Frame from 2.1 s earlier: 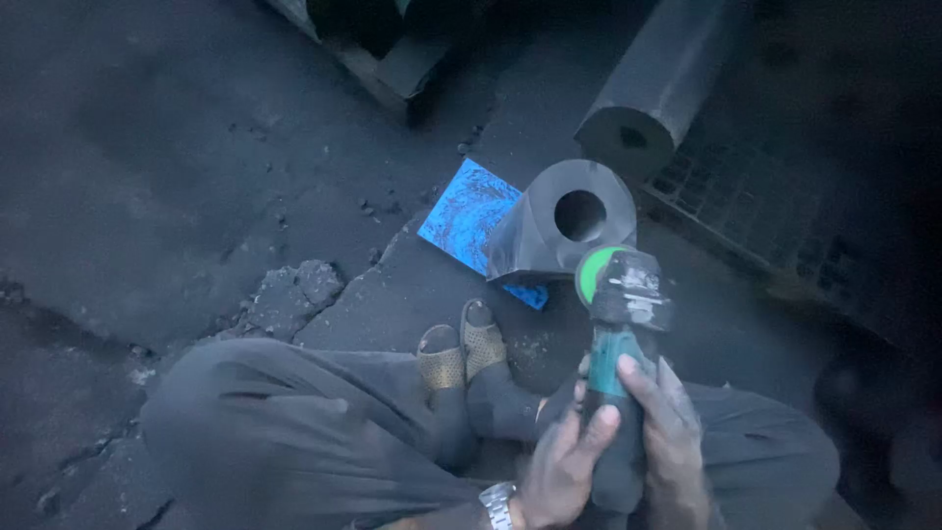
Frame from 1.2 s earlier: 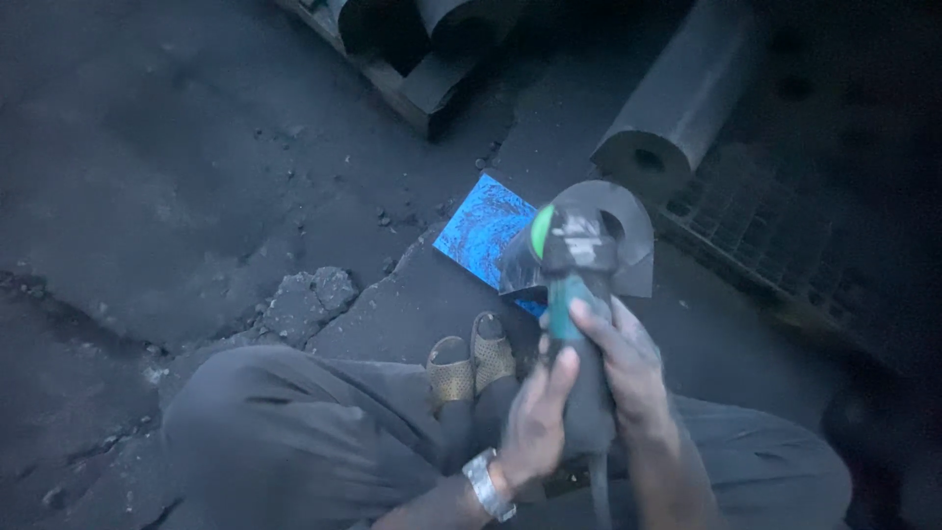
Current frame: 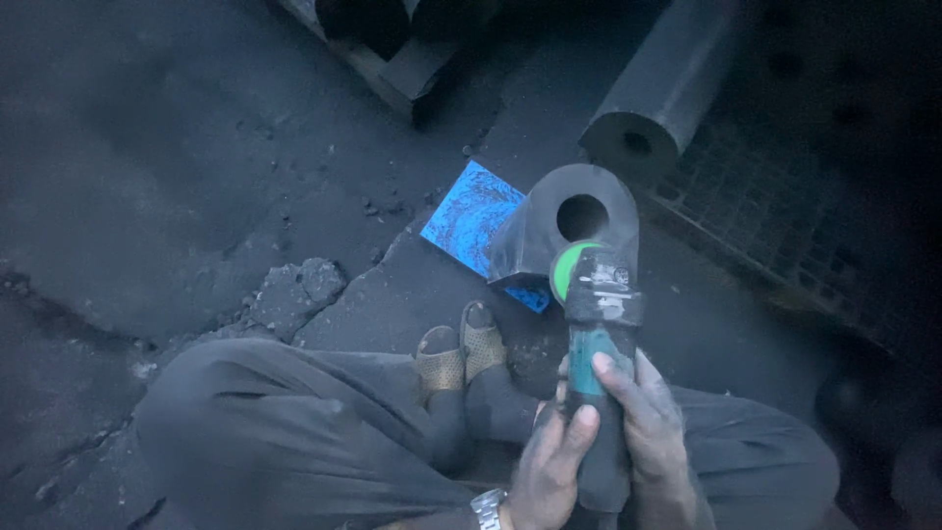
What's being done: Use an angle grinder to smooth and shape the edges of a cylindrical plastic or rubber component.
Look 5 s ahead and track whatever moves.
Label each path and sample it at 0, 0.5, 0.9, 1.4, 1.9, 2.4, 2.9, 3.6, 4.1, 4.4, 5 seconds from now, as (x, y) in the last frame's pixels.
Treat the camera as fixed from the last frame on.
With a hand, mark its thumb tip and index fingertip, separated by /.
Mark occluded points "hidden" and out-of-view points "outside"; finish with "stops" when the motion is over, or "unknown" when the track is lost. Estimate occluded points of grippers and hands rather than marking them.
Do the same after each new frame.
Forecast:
teal angle grinder with green disc: (601, 349) (625, 348) (631, 332) (644, 331) (701, 358) (742, 414) (681, 373) (638, 340) (636, 344) (637, 341) (615, 353)
dark gray rounded block with a bore hole: (571, 227) (571, 227) (571, 227) (571, 227) (571, 227) (569, 238) (563, 228) (549, 228) stops
left hand: (585, 407)/(597, 388) (614, 410)/(624, 382) (621, 388)/(639, 387) (632, 387)/(635, 385) (637, 395)/(642, 393) (618, 295)/(578, 233) (552, 296)/(577, 226) (620, 393)/(644, 402) (632, 408)/(647, 415) (624, 399)/(647, 415) (600, 415)/(631, 407)
right hand: (604, 357)/(583, 353) (635, 358)/(608, 351) (642, 337)/(614, 335) (655, 337)/(628, 330) (719, 374)/(675, 358) (765, 429)/(719, 397) (704, 378)/(650, 363) (641, 347)/(614, 343) (636, 352)/(621, 339) (631, 345)/(615, 337) (608, 354)/(601, 350)

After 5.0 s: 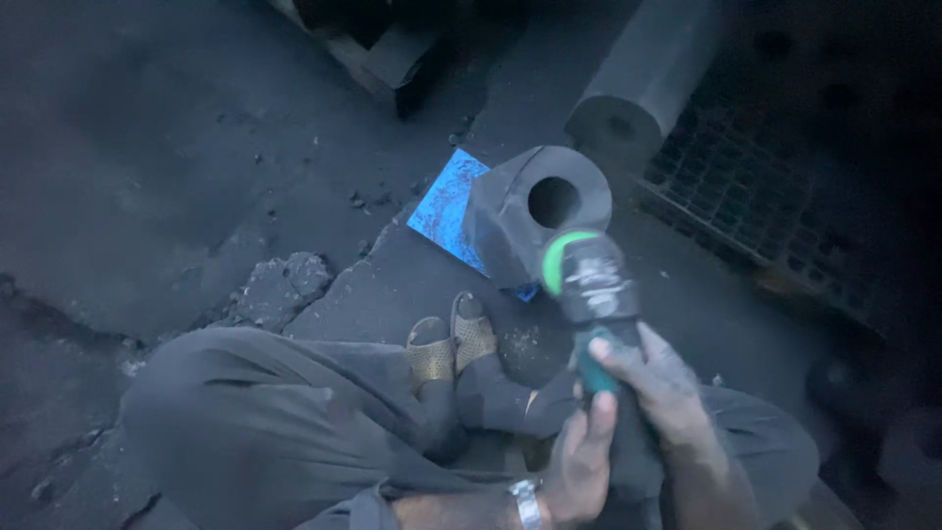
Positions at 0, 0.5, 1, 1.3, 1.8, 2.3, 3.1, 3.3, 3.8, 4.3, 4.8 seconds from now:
teal angle grinder with green disc: (606, 342) (615, 329) (591, 332) (606, 338) (585, 328) (592, 329) (576, 316) (598, 345) (592, 342) (613, 341) (619, 317)
left hand: (593, 404)/(624, 395) (603, 387)/(622, 413) (592, 391)/(631, 412) (602, 400)/(632, 402) (581, 393)/(612, 396) (575, 383)/(611, 397) (572, 376)/(597, 371) (581, 404)/(593, 378) (574, 400)/(579, 370) (601, 397)/(613, 380) (622, 378)/(617, 422)
right hand: (599, 343)/(593, 340) (613, 332)/(595, 330) (581, 336)/(583, 332) (602, 340)/(592, 340) (579, 334)/(577, 329) (587, 331)/(576, 332) (570, 322)/(559, 327) (601, 347)/(582, 348) (591, 344)/(572, 351) (617, 339)/(596, 345) (622, 319)/(601, 319)

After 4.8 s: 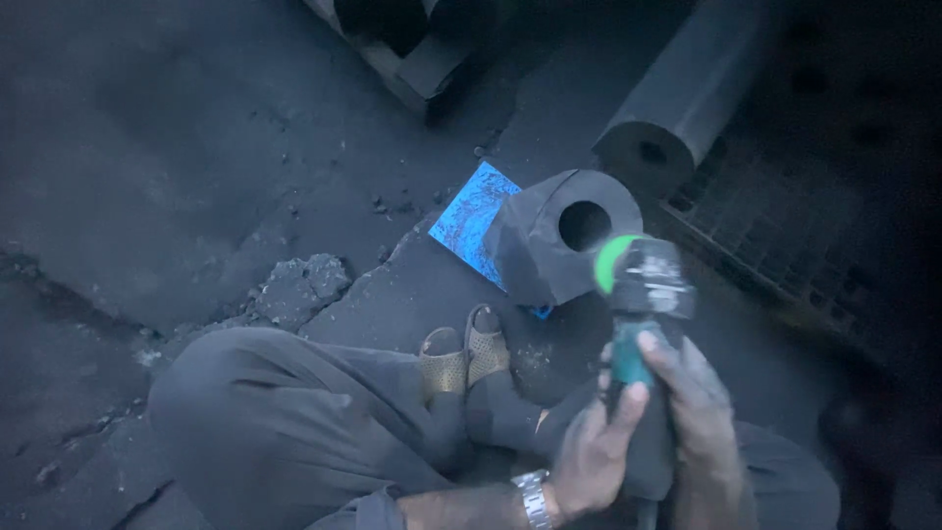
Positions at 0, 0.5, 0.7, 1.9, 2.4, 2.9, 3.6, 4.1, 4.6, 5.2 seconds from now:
teal angle grinder with green disc: (645, 336) (625, 347) (598, 302) (644, 338) (699, 375) (734, 417) (707, 408) (698, 405) (682, 359) (678, 330)
dark gray rounded block with a bore hole: (570, 236) (570, 236) (570, 236) (570, 236) (570, 236) (590, 229) (567, 208) (562, 207) (575, 224) (575, 224)
left hand: (643, 397)/(632, 441) (618, 399)/(632, 415) (583, 365)/(610, 382) (649, 403)/(619, 359) (701, 443)/(654, 420) (583, 289)/(587, 222) (588, 249)/(565, 217) (577, 262)/(562, 225) (629, 414)/(624, 384) (669, 427)/(680, 392)
right hand: (651, 338)/(626, 336) (632, 346)/(607, 342) (594, 304)/(581, 303) (652, 345)/(638, 331) (712, 378)/(688, 371) (760, 432)/(720, 390) (717, 418)/(690, 386) (713, 417)/(671, 391) (698, 366)/(660, 354) (686, 328)/(660, 321)

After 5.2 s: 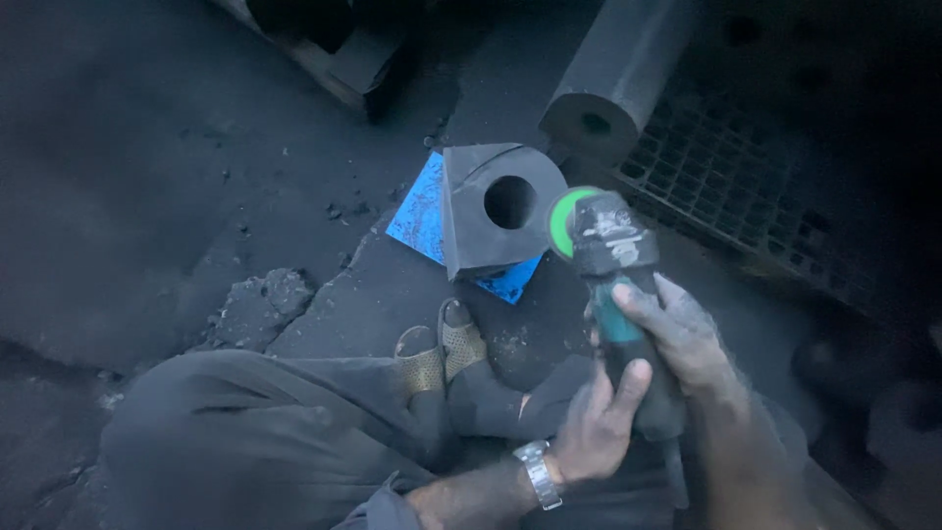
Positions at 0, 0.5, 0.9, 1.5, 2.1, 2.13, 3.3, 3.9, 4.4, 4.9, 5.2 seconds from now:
teal angle grinder with green disc: (623, 294) (623, 286) (611, 287) (581, 286) (601, 291) (604, 292) (547, 290) (571, 312) (558, 312) (543, 295) (557, 294)
left hand: (630, 392)/(637, 356) (641, 372)/(640, 347) (622, 362)/(625, 336) (595, 360)/(589, 326) (597, 354)/(590, 326) (597, 353)/(591, 327) (542, 343)/(561, 321) (560, 367)/(562, 343) (550, 365)/(554, 346) (547, 364)/(552, 330) (548, 348)/(559, 328)
right hand: (622, 290)/(604, 289) (615, 281)/(602, 283) (601, 282)/(591, 284) (577, 281)/(566, 290) (604, 315)/(604, 298) (604, 318)/(603, 302) (550, 318)/(558, 303) (568, 337)/(572, 313) (560, 337)/(571, 315) (540, 323)/(551, 295) (560, 312)/(565, 289)

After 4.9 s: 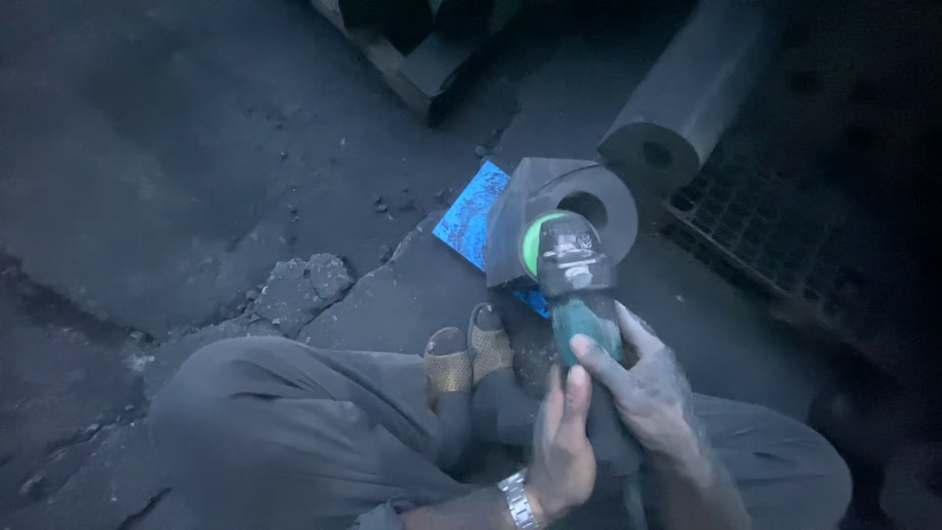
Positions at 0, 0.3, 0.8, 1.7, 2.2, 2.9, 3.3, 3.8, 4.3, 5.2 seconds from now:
teal angle grinder with green disc: (581, 317) (599, 319) (581, 310) (598, 333) (711, 349) (690, 418) (696, 418) outside (860, 371) (621, 348)
dark gray rounded block with a bore hole: (564, 222) (564, 222) (564, 222) (564, 222) (564, 222) (567, 230) (571, 232) (585, 222) (552, 221) (552, 221)
left hand: (582, 390)/(586, 354) (587, 375)/(595, 352) (574, 361)/(586, 341) (598, 405)/(600, 361) (674, 396)/(657, 374) (574, 290)/(567, 248) (570, 300)/(570, 254) (603, 228)/(580, 236) (646, 314)/(652, 336) (620, 421)/(625, 387)
right hand: (578, 346)/(588, 316) (601, 338)/(604, 313) (578, 334)/(585, 307) (607, 357)/(623, 326) (715, 371)/(690, 349) (688, 440)/(667, 408) (696, 445)/(680, 406) (923, 500)/(918, 457) unknown

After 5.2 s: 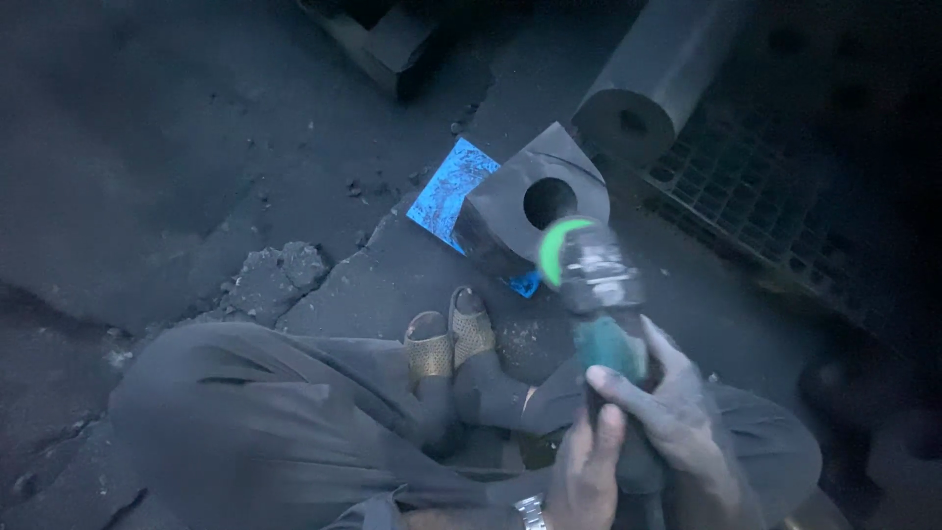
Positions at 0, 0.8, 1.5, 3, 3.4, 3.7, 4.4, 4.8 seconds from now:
teal angle grinder with green disc: (608, 333) (602, 331) (633, 317) (582, 306) (590, 307) (619, 309) (703, 306) (727, 351)
left hand: (609, 408)/(614, 373) (611, 413)/(599, 379) (624, 392)/(631, 373) (598, 379)/(619, 366) (597, 378)/(612, 369) (611, 379)/(620, 354) (679, 379)/(657, 382) (581, 258)/(557, 215)
right hand: (593, 376)/(612, 325) (590, 374)/(617, 337) (612, 348)/(622, 314) (580, 339)/(605, 292) (584, 337)/(607, 297) (589, 346)/(610, 308) (685, 342)/(690, 321) (721, 378)/(712, 347)

